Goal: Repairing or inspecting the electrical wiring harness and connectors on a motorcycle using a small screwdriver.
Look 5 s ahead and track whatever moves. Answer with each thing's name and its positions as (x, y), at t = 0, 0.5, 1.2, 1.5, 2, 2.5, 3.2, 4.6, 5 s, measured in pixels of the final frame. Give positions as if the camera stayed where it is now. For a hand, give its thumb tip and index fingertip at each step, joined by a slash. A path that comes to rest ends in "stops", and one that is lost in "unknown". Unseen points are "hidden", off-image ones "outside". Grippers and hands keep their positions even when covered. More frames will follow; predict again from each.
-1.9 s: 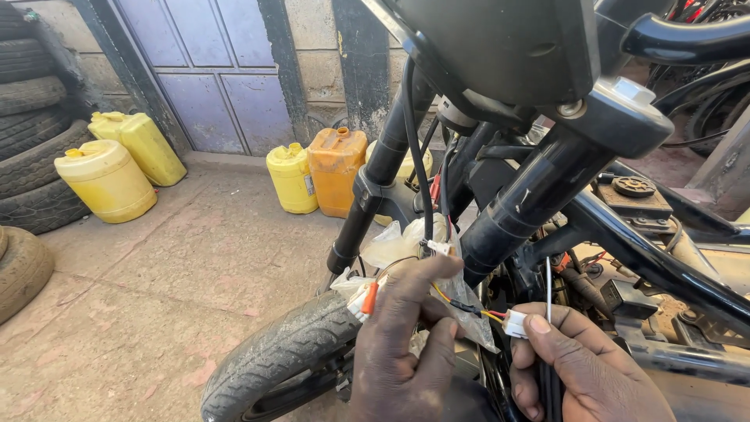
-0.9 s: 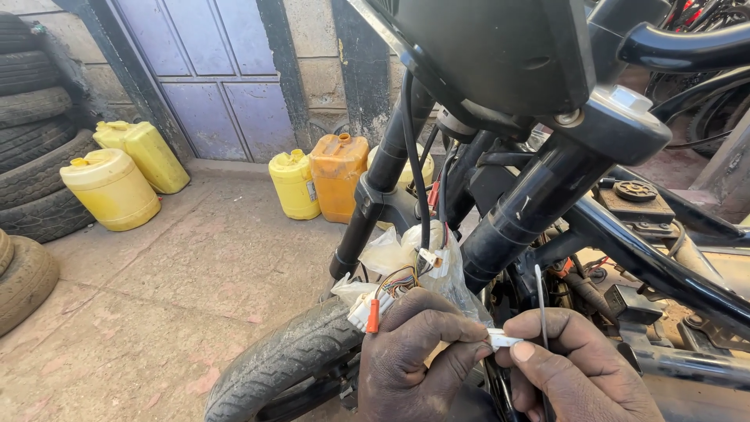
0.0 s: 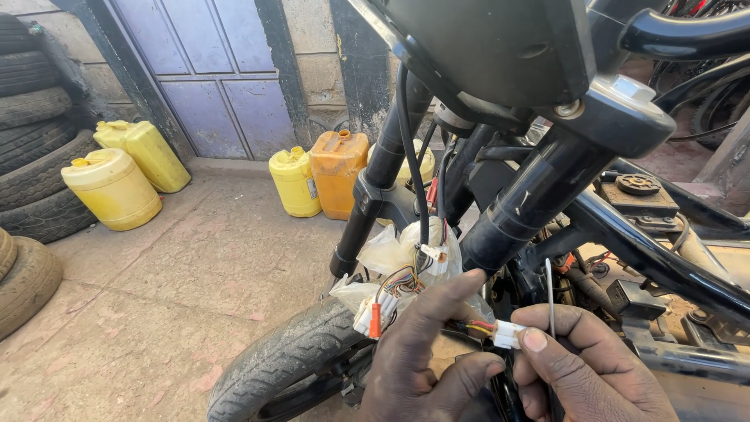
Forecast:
small black-handled screwdriver: (553, 346) (554, 345) (496, 365) (499, 363) (409, 214) (443, 191) (482, 274) (473, 269) (470, 272)
white connector with red and yellow wires: (509, 335) (479, 319) (310, 291) (314, 296) (323, 292) (358, 289) (408, 292) (424, 285) (424, 281)
plastic-wrapped wiring harness: (404, 270) (392, 270) (399, 269) (397, 266) (377, 242) (393, 252) (382, 251) (379, 256) (378, 256)
left hand: (496, 356)/(473, 278) (474, 333)/(478, 294) (300, 317)/(332, 274) (310, 325)/(325, 278) (325, 318)/(342, 276) (360, 313)/(362, 271) (421, 313)/(394, 281) (416, 305)/(422, 274) (425, 299)/(398, 260)
right hand: (532, 336)/(511, 318) (532, 346)/(512, 324) (480, 367)/(468, 350) (486, 366)/(463, 330) (414, 239)/(410, 200) (445, 246)/(430, 203) (456, 267)/(438, 223) (437, 272)/(424, 237) (440, 270)/(427, 234)

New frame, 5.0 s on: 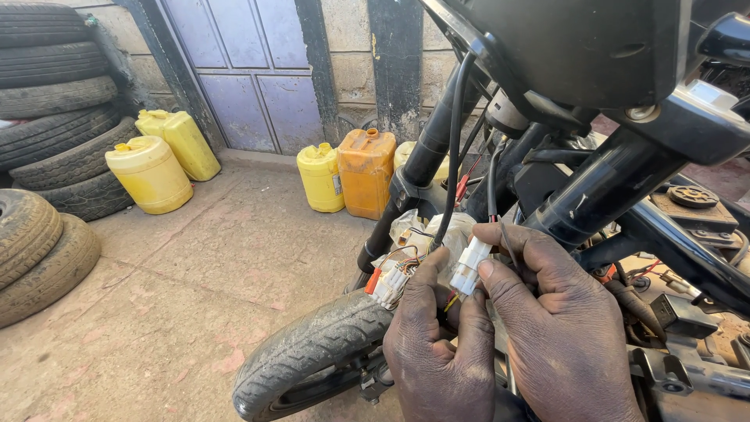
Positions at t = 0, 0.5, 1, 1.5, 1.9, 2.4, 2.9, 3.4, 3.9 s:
small black-handled screwdriver: (519, 270) (488, 278) (494, 278) (503, 289) (500, 300) (499, 307) (485, 311) hidden hidden
white connector with red and yellow wires: (464, 278) (468, 275) (479, 278) (485, 281) (489, 282) (484, 282) (473, 281) (454, 271) (462, 265)
white connector on black cable: (476, 253) (475, 250) (486, 256) (489, 259) (490, 260) (484, 263) (474, 263) (471, 250) (471, 250)
plastic-wrapped wiring harness: (420, 250) (419, 249) (423, 250) (428, 252) (429, 252) (425, 250) (421, 250) (439, 253) (442, 256)
left hand: (473, 293)/(447, 252) (466, 296)/(451, 259) (476, 299)/(464, 262) (490, 293)/(470, 269) (499, 303)/(471, 275) (482, 292)/(465, 265) (474, 285)/(460, 269) (436, 322)/(423, 252) (371, 304)/(358, 274)
right hand: (488, 266)/(476, 230) (460, 297)/(465, 216) (465, 287)/(473, 226) (476, 292)/(476, 227) (476, 299)/(477, 219) (474, 302)/(463, 237) (461, 283)/(456, 235) (623, 395)/(603, 358) (632, 345)/(619, 321)

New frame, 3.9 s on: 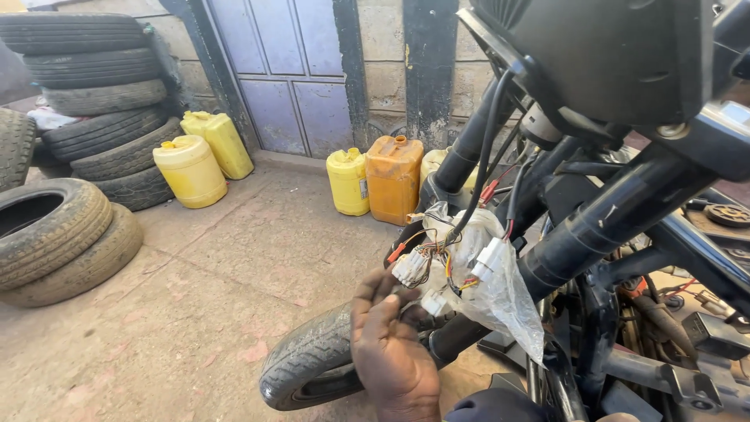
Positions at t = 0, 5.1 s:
white multi-pin connector: (434, 304) (479, 349)
left hand: (392, 301)/(382, 272) (464, 360)/(489, 333)

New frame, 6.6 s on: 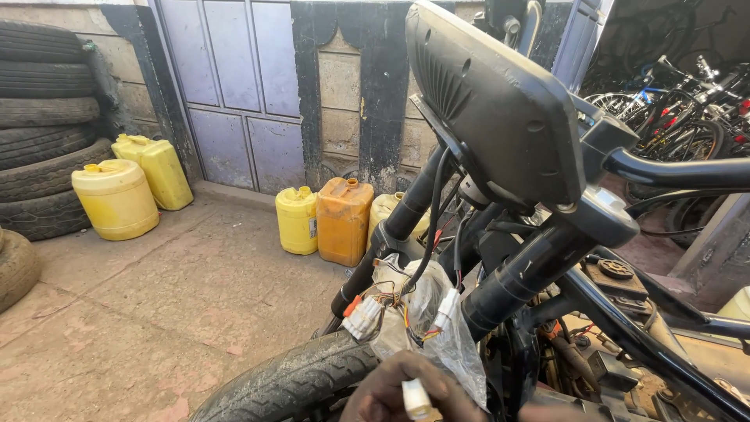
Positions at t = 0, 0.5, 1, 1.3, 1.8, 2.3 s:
small black-handled screwdriver: hidden (638, 313) (646, 316) (652, 323) stops
white multi-pin connector: (416, 397) (400, 339) (378, 347) (358, 356) (312, 365) (332, 356)
plastic-wrapped wiring harness: (416, 314) (386, 268) (392, 272) (385, 283) stops
left hand: (368, 400)/(443, 394) (441, 355)/(412, 315) (409, 347)/(394, 323) (388, 353)/(377, 340) (322, 377)/(317, 349) (347, 379)/(331, 333)

